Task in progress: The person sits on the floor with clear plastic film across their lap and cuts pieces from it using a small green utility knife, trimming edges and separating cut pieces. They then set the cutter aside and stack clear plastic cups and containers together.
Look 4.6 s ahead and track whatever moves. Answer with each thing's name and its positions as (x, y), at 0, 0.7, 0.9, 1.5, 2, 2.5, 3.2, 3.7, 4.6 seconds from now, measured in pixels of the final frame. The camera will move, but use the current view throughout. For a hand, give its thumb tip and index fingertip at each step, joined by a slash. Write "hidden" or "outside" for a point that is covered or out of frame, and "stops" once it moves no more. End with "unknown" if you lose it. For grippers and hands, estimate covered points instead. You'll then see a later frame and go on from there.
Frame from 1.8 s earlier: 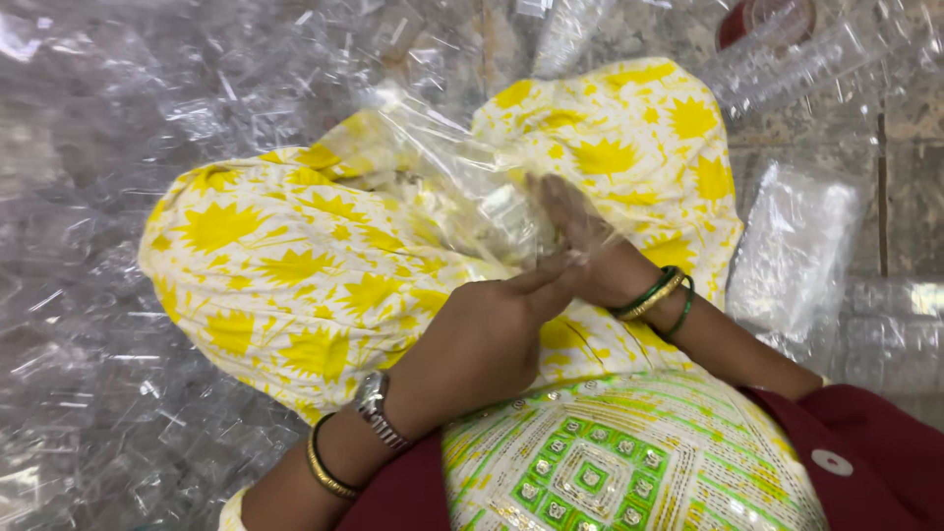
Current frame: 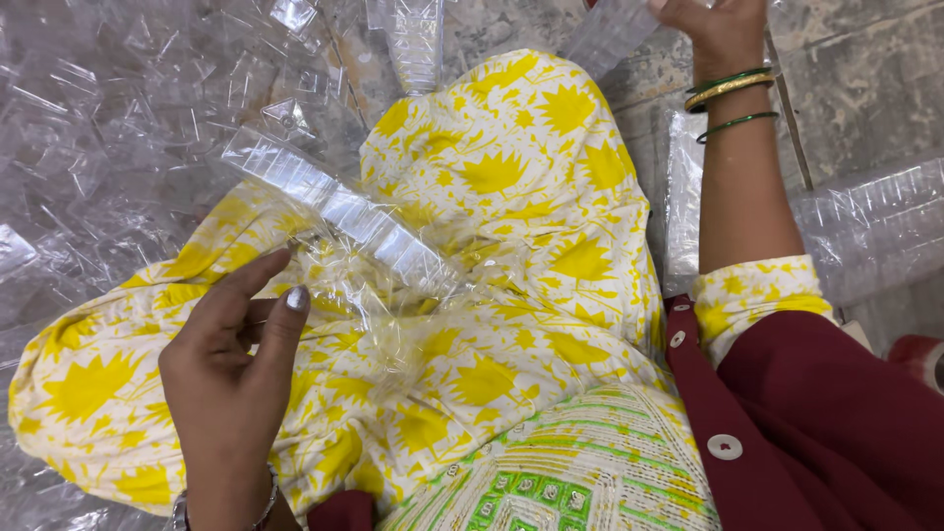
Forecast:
stack of clear plastic containers: hidden outside (492, 58) (168, 252) (194, 229) (242, 200) (242, 138) (275, 169) (221, 293)
left hand: (302, 298)/(282, 255) (331, 255)/(301, 198) (314, 233)/(151, 76) (33, 243)/(74, 201) (79, 214)/(84, 163) (140, 184)/(132, 122) (236, 181)/(213, 104) (263, 202)/(227, 102) (80, 334)/(178, 191)

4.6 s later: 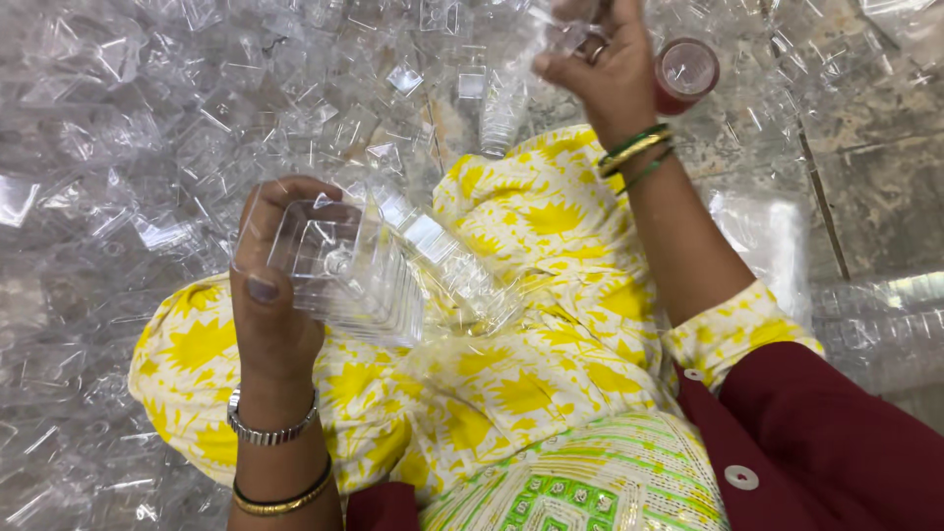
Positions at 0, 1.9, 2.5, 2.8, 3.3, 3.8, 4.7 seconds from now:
clear plastic bag: (450, 280) (450, 280) (450, 280) (450, 280) (412, 264) (407, 273) (418, 254)
stack of clear plastic containers: (351, 273) (356, 258) (265, 299) (335, 247) (554, 371) (600, 333) (465, 246)
left hand: (264, 279)/(322, 196) (257, 274)/(343, 202) (118, 383)/(147, 275) (221, 391)/(112, 291) (454, 352)/(443, 321) (412, 351)/(419, 329) (533, 357)/(545, 273)
right hand: (541, 68)/(576, 4) (524, 113)/(546, 73) (399, 347)/(379, 280) (479, 287)/(464, 194) (668, 358)/(635, 286) (715, 352)/(694, 279) (527, 334)/(502, 291)

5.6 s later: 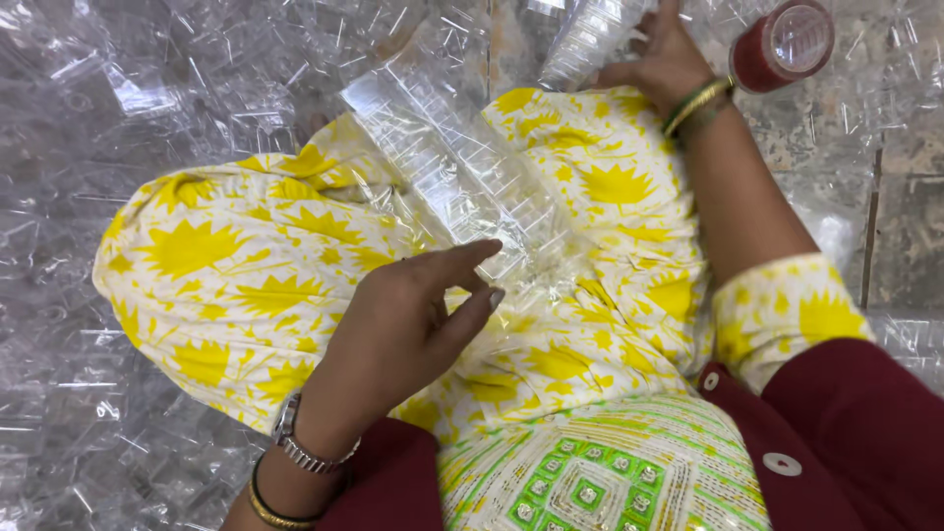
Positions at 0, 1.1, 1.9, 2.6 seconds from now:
stack of clear plastic containers: (590, 40) (393, 64) (401, 62) (376, 77)
left hand: (493, 304)/(495, 252) (374, 139)/(360, 79) (373, 107)/(409, 86) (354, 115)/(360, 60)
right hand: (593, 75)/(638, 4) (479, 177)/(461, 115) (441, 133)/(444, 13) (424, 209)/(449, 85)

